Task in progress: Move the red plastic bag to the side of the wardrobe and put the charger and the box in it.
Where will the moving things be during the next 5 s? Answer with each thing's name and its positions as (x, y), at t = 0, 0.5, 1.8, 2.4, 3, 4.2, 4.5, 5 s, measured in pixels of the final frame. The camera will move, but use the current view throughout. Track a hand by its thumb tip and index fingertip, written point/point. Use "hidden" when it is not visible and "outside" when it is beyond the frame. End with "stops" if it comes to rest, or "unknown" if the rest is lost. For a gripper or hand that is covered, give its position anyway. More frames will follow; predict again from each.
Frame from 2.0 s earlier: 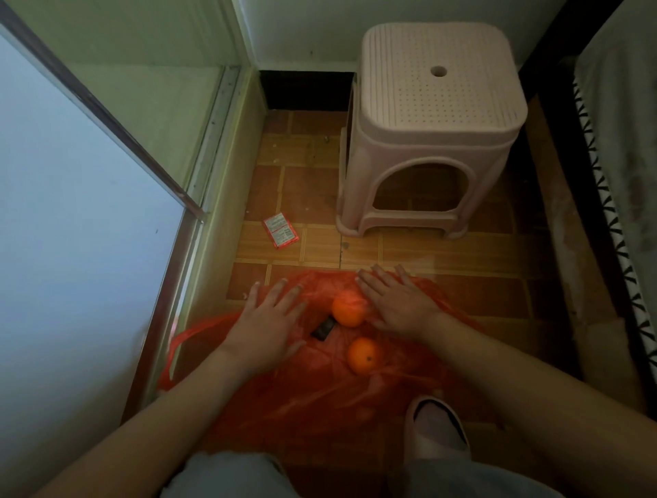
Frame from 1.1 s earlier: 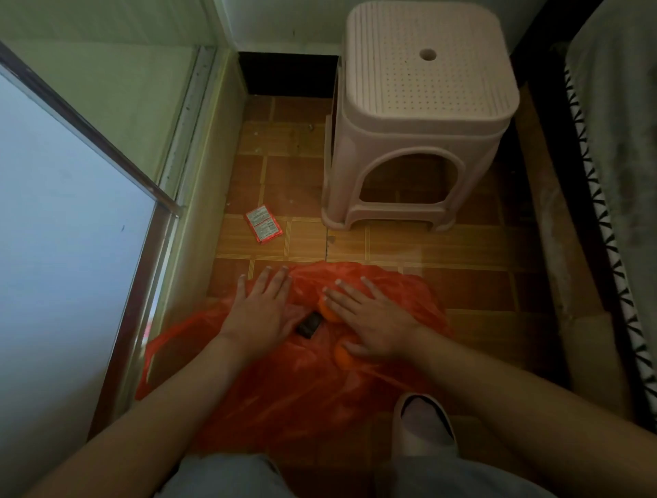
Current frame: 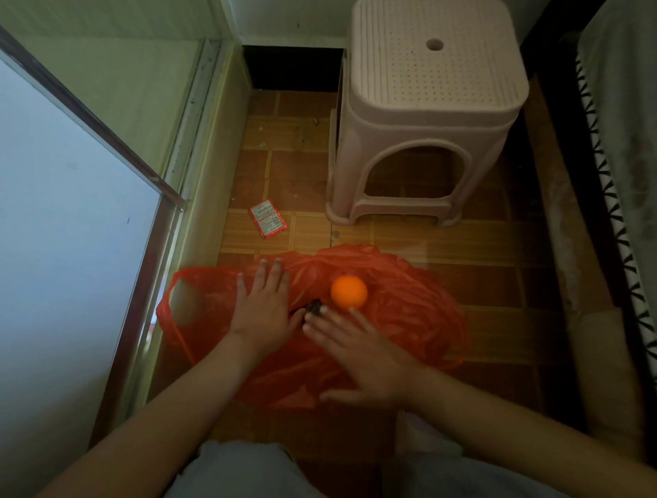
red plastic bag: (318, 323) (326, 336) (304, 347) (301, 342) (306, 340) stops
small red and white box: (268, 219) (268, 219) (261, 220) (262, 219) (276, 220) (319, 356) stops
left hand: (304, 304)/(286, 265) (304, 311)/(289, 270) (248, 317)/(242, 280) (231, 326)/(227, 288) (250, 318)/(246, 286) (266, 319)/(267, 288) (258, 315)/(255, 284) (223, 312)/(222, 301)
right hand: (321, 392)/(310, 322) (351, 445)/(323, 388) (274, 247)/(266, 214) (275, 231)/(265, 220) (281, 222)/(284, 222) (333, 331)/(324, 319) (346, 324)/(336, 310) (380, 331)/(376, 280)

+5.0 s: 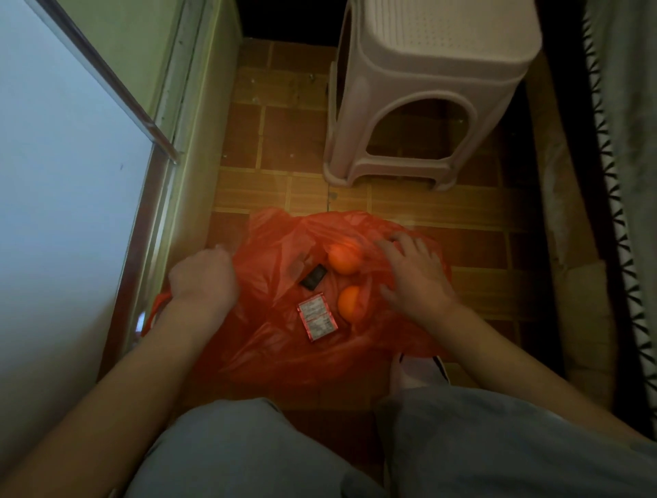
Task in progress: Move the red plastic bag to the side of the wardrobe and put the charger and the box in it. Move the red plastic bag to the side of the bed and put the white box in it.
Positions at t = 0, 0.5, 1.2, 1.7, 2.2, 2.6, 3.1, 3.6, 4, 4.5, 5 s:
red plastic bag: (313, 298) (317, 297) (345, 285) (451, 278) hidden hidden hidden hidden hidden hidden hidden
small red and white box: (317, 317) (317, 317) (320, 310) (362, 288) hidden hidden hidden hidden hidden hidden hidden
left hand: (224, 267)/(222, 258) (253, 249)/(239, 247) (305, 238)/(303, 233) (343, 186)/(331, 217) unknown
right hand: (381, 287)/(378, 238) (402, 271)/(387, 245) (357, 223)/(358, 223) (481, 182)/(478, 189) unknown

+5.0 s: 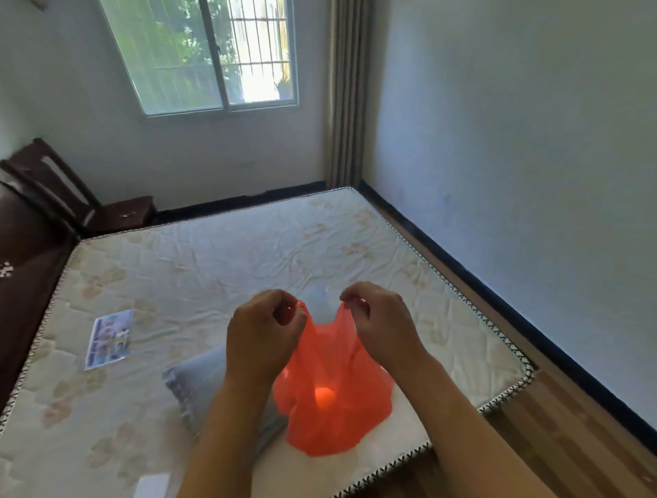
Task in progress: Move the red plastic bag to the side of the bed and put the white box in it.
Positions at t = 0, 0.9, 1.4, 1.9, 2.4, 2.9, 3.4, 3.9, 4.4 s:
red plastic bag: (332, 385) (548, 337) (609, 334) (651, 362) outside outside outside outside outside
left hand: (302, 311)/(298, 314) (524, 289)/(527, 290) (575, 279)/(571, 282) (632, 297)/(630, 300) outside outside outside outside outside
right hand: (354, 302)/(342, 299) (574, 298)/(565, 292) outside/(656, 301) outside outside outside outside outside outside

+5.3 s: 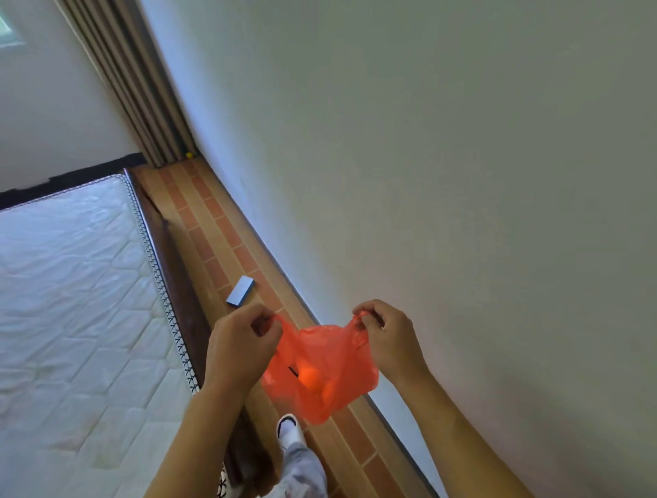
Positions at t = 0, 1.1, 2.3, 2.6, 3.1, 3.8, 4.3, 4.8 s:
red plastic bag: (320, 368) (188, 263) (193, 244) (212, 255) (228, 273) (228, 297) (232, 294) (233, 299)
left hand: (275, 324)/(277, 323) (137, 246)/(138, 244) (154, 254)/(154, 252) (178, 263)/(177, 263) (204, 279)/(202, 280) (203, 288)/(201, 279) (206, 288)/(212, 280) (217, 286)/(216, 285)
right hand: (368, 314)/(354, 314) (231, 215)/(223, 218) (220, 222)/(210, 222) (234, 238)/(224, 236) (248, 261)/(242, 260) (248, 280)/(246, 273) (238, 281)/(235, 278) (248, 301)/(239, 294)

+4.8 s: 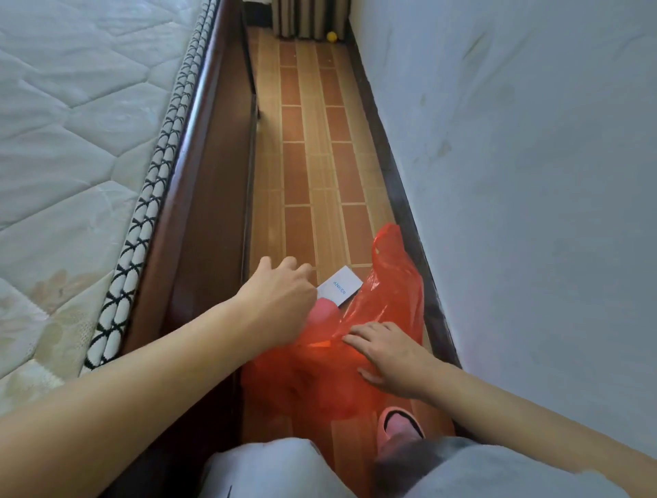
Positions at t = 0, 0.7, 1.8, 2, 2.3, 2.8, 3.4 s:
red plastic bag: (328, 354) (322, 370) (342, 360) (336, 362) (332, 363) (337, 353) (337, 347)
left hand: (304, 306)/(302, 299) (294, 306)/(297, 310) (293, 287)/(296, 264) (314, 299)/(330, 276) (311, 349)/(316, 297) (290, 358)/(284, 293) (300, 326)/(292, 283)
right hand: (358, 369)/(343, 336) (333, 301)/(332, 276) (370, 327)/(368, 296) (338, 341)/(326, 304) (344, 345)/(335, 314) (341, 292)/(335, 266) (353, 307)/(352, 280)

